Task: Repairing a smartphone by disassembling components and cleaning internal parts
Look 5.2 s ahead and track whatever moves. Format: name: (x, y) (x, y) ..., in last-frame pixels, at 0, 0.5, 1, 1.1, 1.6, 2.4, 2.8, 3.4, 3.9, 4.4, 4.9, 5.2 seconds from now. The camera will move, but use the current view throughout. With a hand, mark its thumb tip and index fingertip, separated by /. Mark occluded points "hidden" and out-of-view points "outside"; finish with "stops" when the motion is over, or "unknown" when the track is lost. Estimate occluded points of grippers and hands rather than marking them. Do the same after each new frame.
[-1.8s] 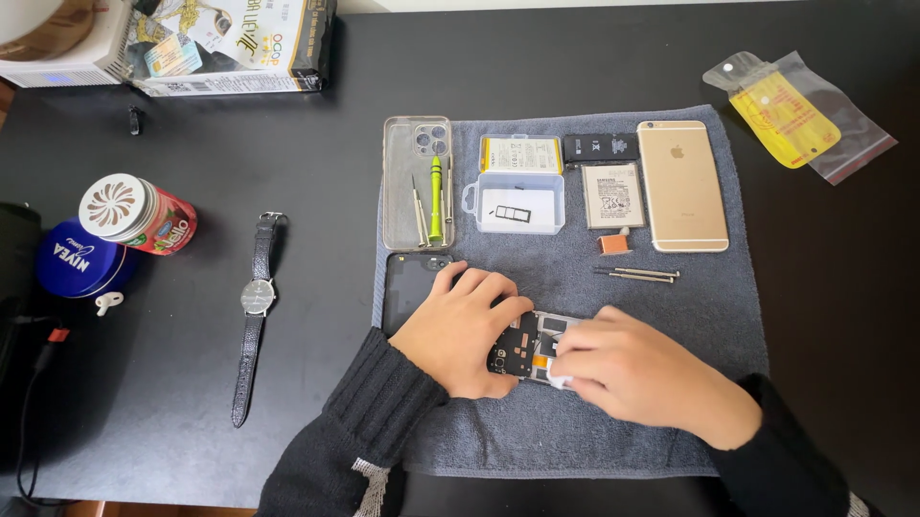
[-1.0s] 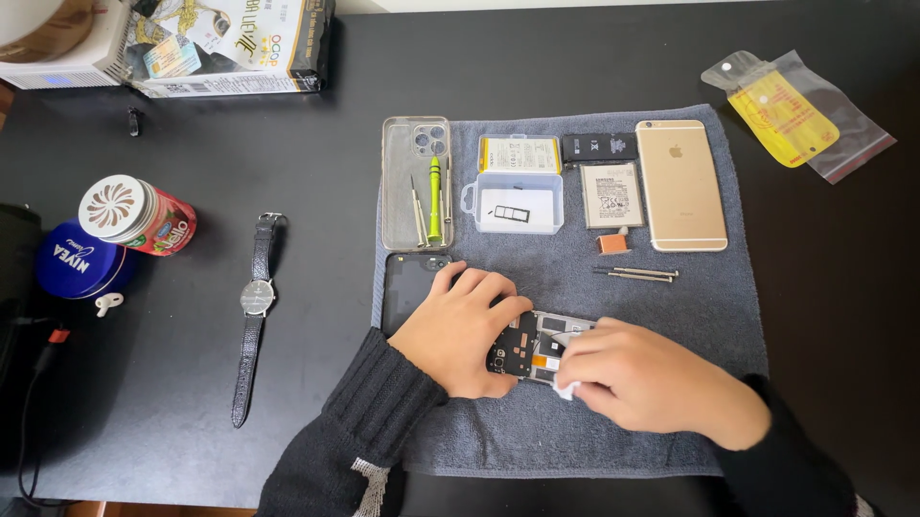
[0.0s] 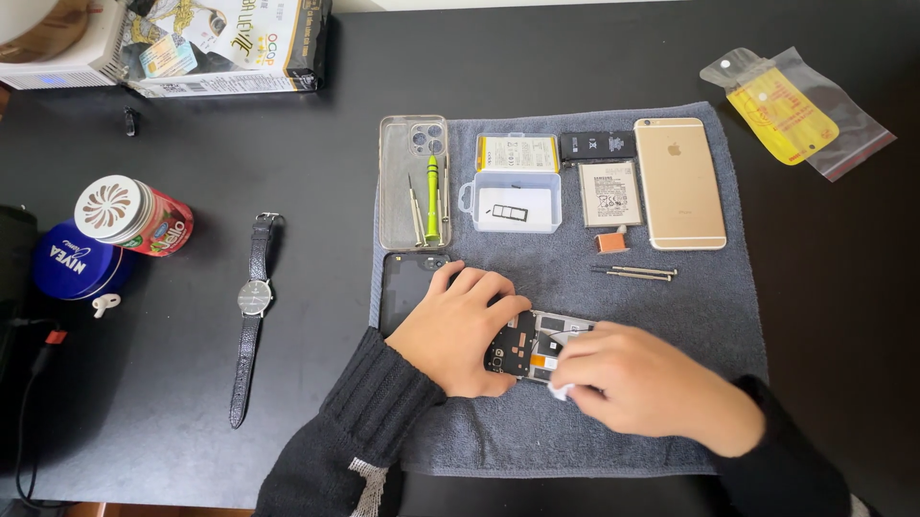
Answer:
small white cleaning wipe: (561, 389) (574, 394) (605, 323) (595, 336) (563, 335) (568, 353) (542, 369) (522, 394) (532, 355) (551, 363) (558, 392) (562, 418)
left hand: (509, 384)/(525, 308) (504, 380)/(525, 309) (504, 367)/(532, 296) (504, 328)/(519, 275) (510, 322)/(511, 284) stops
right hand: (568, 385)/(564, 395) (584, 390)/(585, 400) (610, 326)/(603, 328) (599, 344)/(591, 349) (573, 334)/(567, 344) (577, 352)/(565, 357) (556, 367)/(540, 367) (539, 385)/(529, 399) (548, 350)/(537, 357) (565, 356)/(554, 367) (568, 384)/(568, 401) (574, 407)/(556, 424)

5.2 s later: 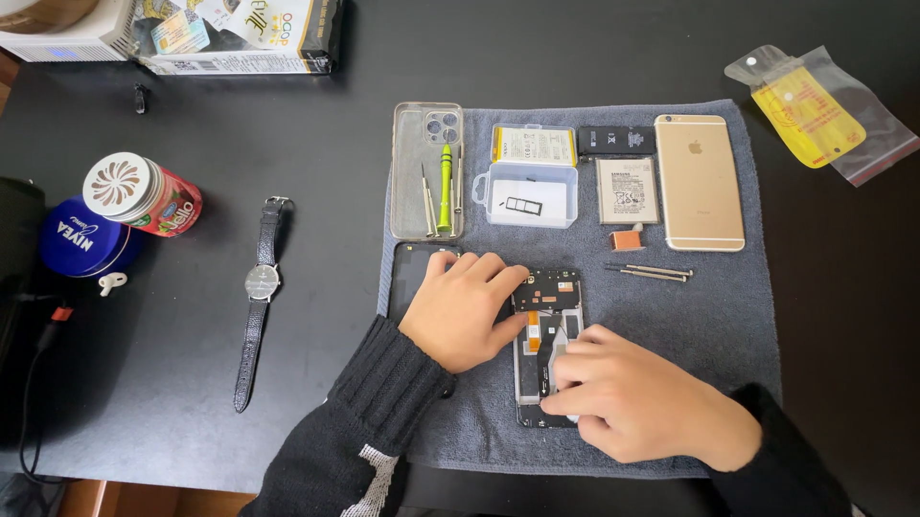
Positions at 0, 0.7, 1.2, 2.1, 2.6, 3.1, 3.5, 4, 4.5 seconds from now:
small white cleaning wipe: (571, 414) (557, 389) (560, 370) (546, 385) (540, 363) (527, 385) (530, 389) (531, 374) (530, 375)
right hand: (584, 404)/(564, 420) (577, 374)/(554, 388) (574, 361)/(566, 372) (562, 380)/(551, 389) (553, 365)/(543, 362) (539, 383)/(535, 384) (540, 387)/(535, 388) (540, 376)/(533, 373) (542, 376)/(532, 372)

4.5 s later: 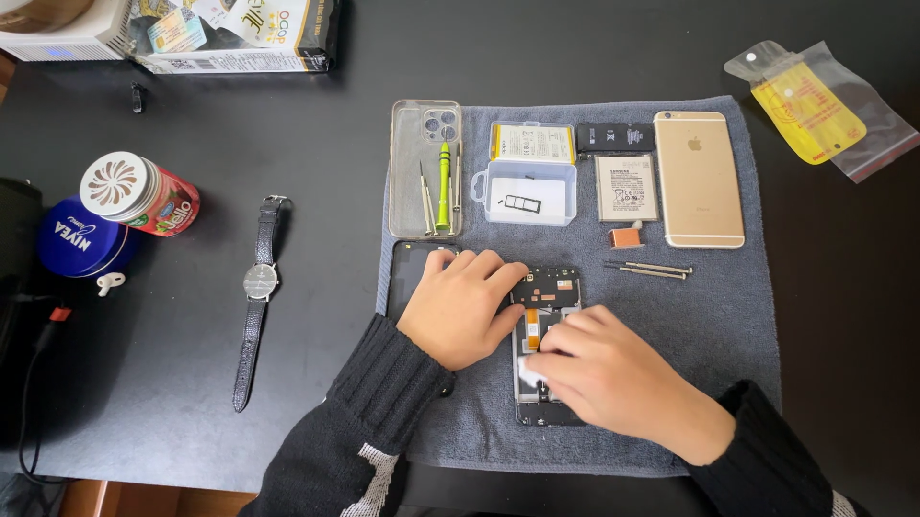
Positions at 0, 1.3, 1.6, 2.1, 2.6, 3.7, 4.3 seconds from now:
small white cleaning wipe: (529, 372) (540, 360) (527, 383) (536, 365) (583, 322) (571, 378) (580, 382)
right hand: (542, 373)/(531, 369) (552, 362)/(544, 360) (543, 377)/(537, 382) (550, 362)/(545, 366) (599, 321)/(592, 328) (586, 373)/(577, 386) (595, 374)/(594, 390)

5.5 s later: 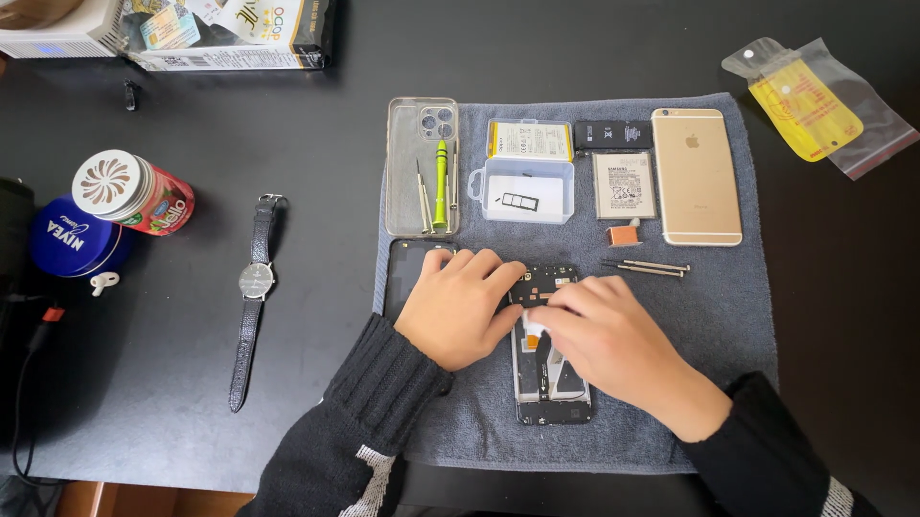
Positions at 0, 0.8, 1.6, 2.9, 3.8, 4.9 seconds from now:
small white cleaning wipe: (533, 323) (525, 347) (527, 387) (528, 376) (525, 378) (648, 292)
left hand: (516, 308)/(519, 273) (513, 305)/(518, 273) (520, 303)/(518, 273) (506, 289)/(516, 274) (493, 290)/(517, 274) (492, 292)/(518, 286)
right hand: (552, 324)/(533, 323) (537, 341)/(531, 350) (542, 378)/(538, 391) (539, 369)/(530, 378) (539, 371)/(528, 377) (660, 315)/(657, 307)

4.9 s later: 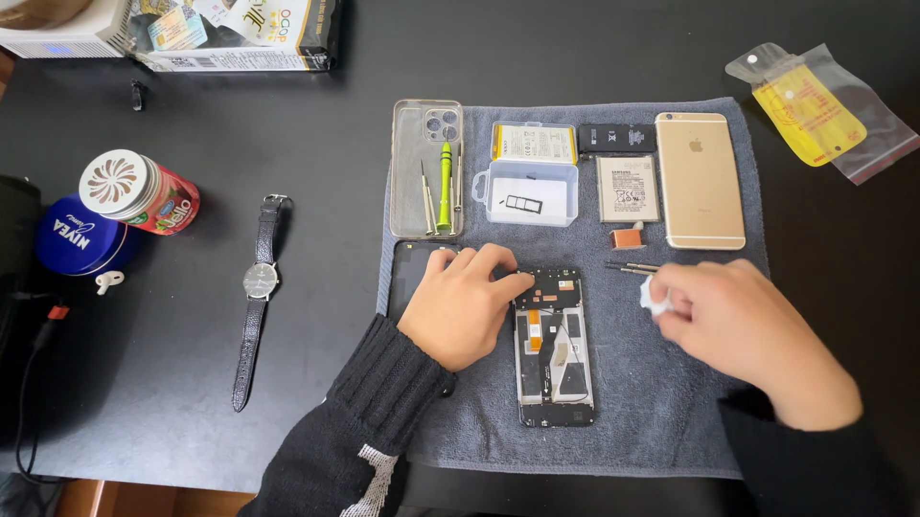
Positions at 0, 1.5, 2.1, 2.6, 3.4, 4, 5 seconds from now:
small white cleaning wipe: (653, 296) (615, 375) (623, 366) (623, 365) (625, 351) (622, 365) (619, 347)
left hand: (497, 295)/(523, 288) (523, 363)/(535, 284) (531, 283)/(506, 212) (520, 288)/(507, 225) (522, 368)/(537, 277) (520, 379)/(529, 287) (523, 372)/(529, 289)
right hand: (665, 319)/(661, 311) (612, 383)/(614, 389) (621, 369)/(625, 381) (619, 368)/(623, 379) (633, 354)/(626, 363) (623, 370)/(619, 379) (624, 356)/(624, 361)

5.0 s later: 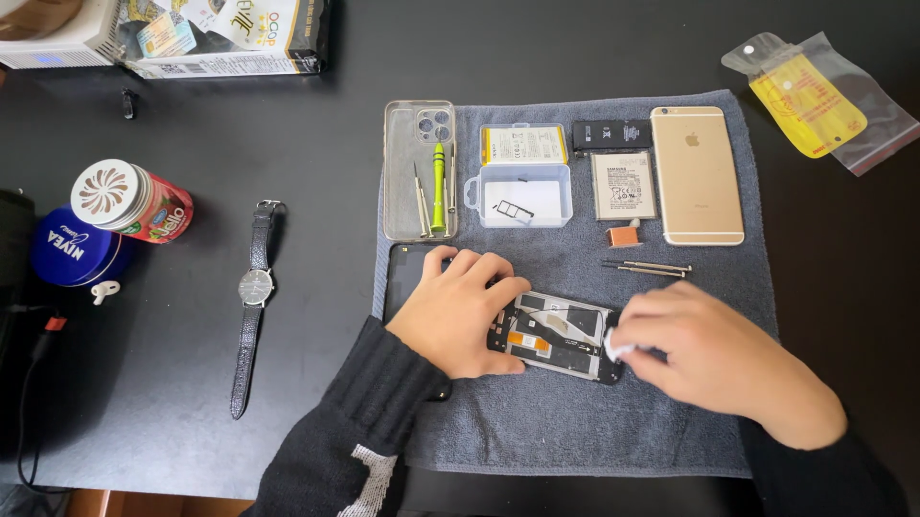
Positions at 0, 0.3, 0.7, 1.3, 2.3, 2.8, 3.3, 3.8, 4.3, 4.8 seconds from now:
opened smartphone with exposed internals: (548, 333) (556, 327) (561, 336) (598, 347) (598, 348) (598, 348) (596, 350) (592, 352) (595, 350) (567, 332)
small white cleaning wipe: (617, 346) (605, 319) (564, 322) (525, 372) (532, 360) (525, 359) (540, 333) (553, 343) (636, 286) (654, 284)
left hand: (519, 373)/(524, 289) (511, 360)/(532, 272) (514, 381)/(522, 295) (519, 386)/(546, 301) (518, 390)/(544, 313) (518, 391)/(543, 314) (519, 387)/(537, 316) (525, 394)/(545, 313) (531, 395)/(543, 310) (500, 348)/(534, 270)
right hand: (622, 355)/(621, 360) (621, 327)/(611, 326) (577, 334)/(566, 333) (537, 378)/(537, 388) (547, 358)/(540, 367) (539, 363)/(529, 365) (553, 333)/(551, 345) (565, 346)/(559, 350) (644, 297)/(632, 292) (654, 291)/(653, 273)

